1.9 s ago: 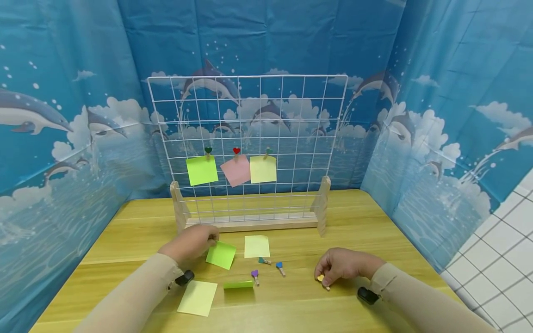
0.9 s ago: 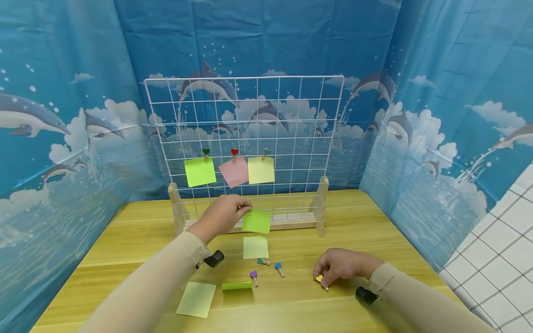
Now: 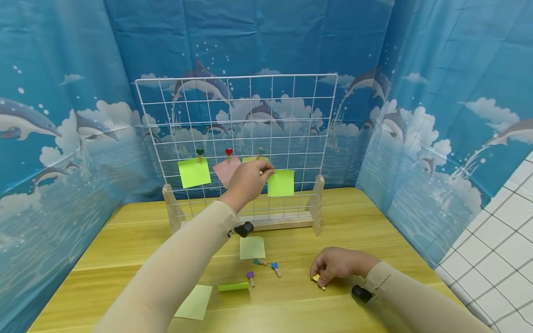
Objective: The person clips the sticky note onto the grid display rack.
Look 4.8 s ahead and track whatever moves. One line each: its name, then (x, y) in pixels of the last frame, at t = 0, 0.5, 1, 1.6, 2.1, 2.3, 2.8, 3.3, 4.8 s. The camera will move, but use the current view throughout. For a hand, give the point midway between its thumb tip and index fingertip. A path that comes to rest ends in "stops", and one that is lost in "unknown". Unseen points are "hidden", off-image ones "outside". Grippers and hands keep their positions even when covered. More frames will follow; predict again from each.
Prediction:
bright green sticky note: (281, 183) (286, 172) (286, 169) stops
yellow heart clothespin: (319, 281) (319, 281) (320, 281) (319, 282) (319, 282) (320, 282) (322, 282) (313, 245) (297, 153)
left hand: (283, 172) (286, 155) stops
right hand: (324, 282) (324, 282) (325, 283) (324, 282) (324, 283) (324, 283) (327, 282) (317, 247) (306, 152)

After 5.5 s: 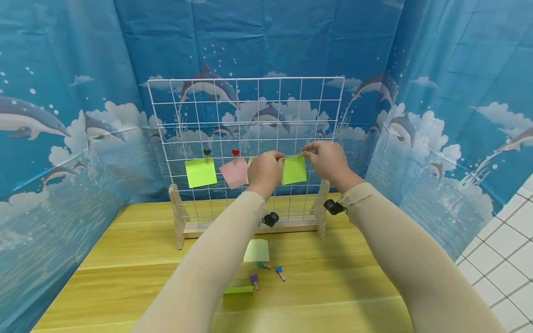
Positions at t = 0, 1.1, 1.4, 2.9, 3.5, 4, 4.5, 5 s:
left hand: (293, 157) (293, 157) (293, 157) (293, 156) (295, 159) (292, 160) (290, 170) (278, 185)

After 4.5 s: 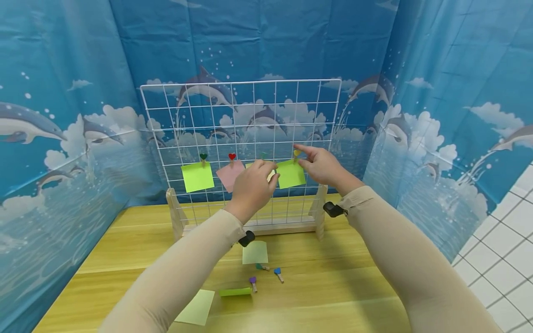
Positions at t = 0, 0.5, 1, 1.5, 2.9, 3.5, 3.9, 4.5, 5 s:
left hand: (287, 172) (275, 187) (266, 203) (261, 213) (256, 234) (255, 239) (256, 242) (256, 247) (257, 247)
right hand: (302, 152) (306, 156) (303, 186) (300, 202) (290, 230) (286, 249) (283, 260) (283, 266) (282, 271)

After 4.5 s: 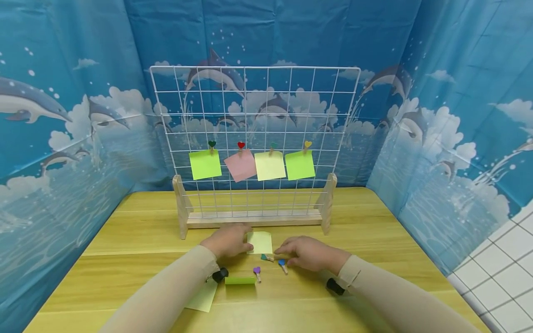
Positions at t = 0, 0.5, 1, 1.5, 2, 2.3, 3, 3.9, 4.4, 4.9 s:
pale yellow sticky note: (260, 242) (260, 242) (260, 242) (260, 242) (260, 243) (261, 244) (259, 243) (235, 223) (219, 213) (216, 208)
blue heart clothespin: (283, 265) (283, 266) (286, 268) (284, 271) (284, 270) (284, 270) (284, 267) (279, 248) (268, 233) (257, 223)
left hand: (262, 239) (263, 239) (263, 239) (263, 241) (263, 242) (263, 243) (261, 234) (238, 216) (223, 206) (220, 197)
right hand: (288, 259) (288, 264) (294, 269) (296, 271) (295, 271) (295, 270) (295, 268) (288, 247) (277, 233) (266, 223)

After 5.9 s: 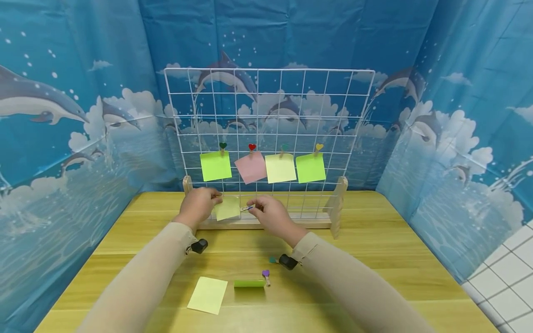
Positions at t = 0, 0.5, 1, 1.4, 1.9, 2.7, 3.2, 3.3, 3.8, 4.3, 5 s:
blue heart clothespin: (248, 208) (240, 198) (236, 198) (235, 196) (233, 196) stops
right hand: (256, 208) (247, 197) (245, 196) (243, 195) (242, 195) (241, 195) (241, 195) (242, 195) (242, 195) (240, 196) (238, 192)

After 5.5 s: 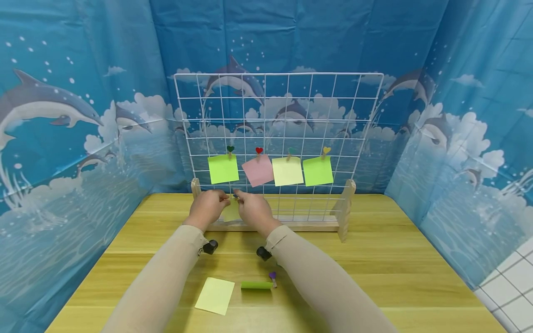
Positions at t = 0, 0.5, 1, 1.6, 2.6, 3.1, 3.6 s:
left hand: (238, 201) (238, 201) (238, 201) (238, 201) (232, 202) (226, 209) (221, 224)
right hand: (243, 195) (243, 195) (243, 195) (243, 195) (247, 202) (255, 209) (268, 219)

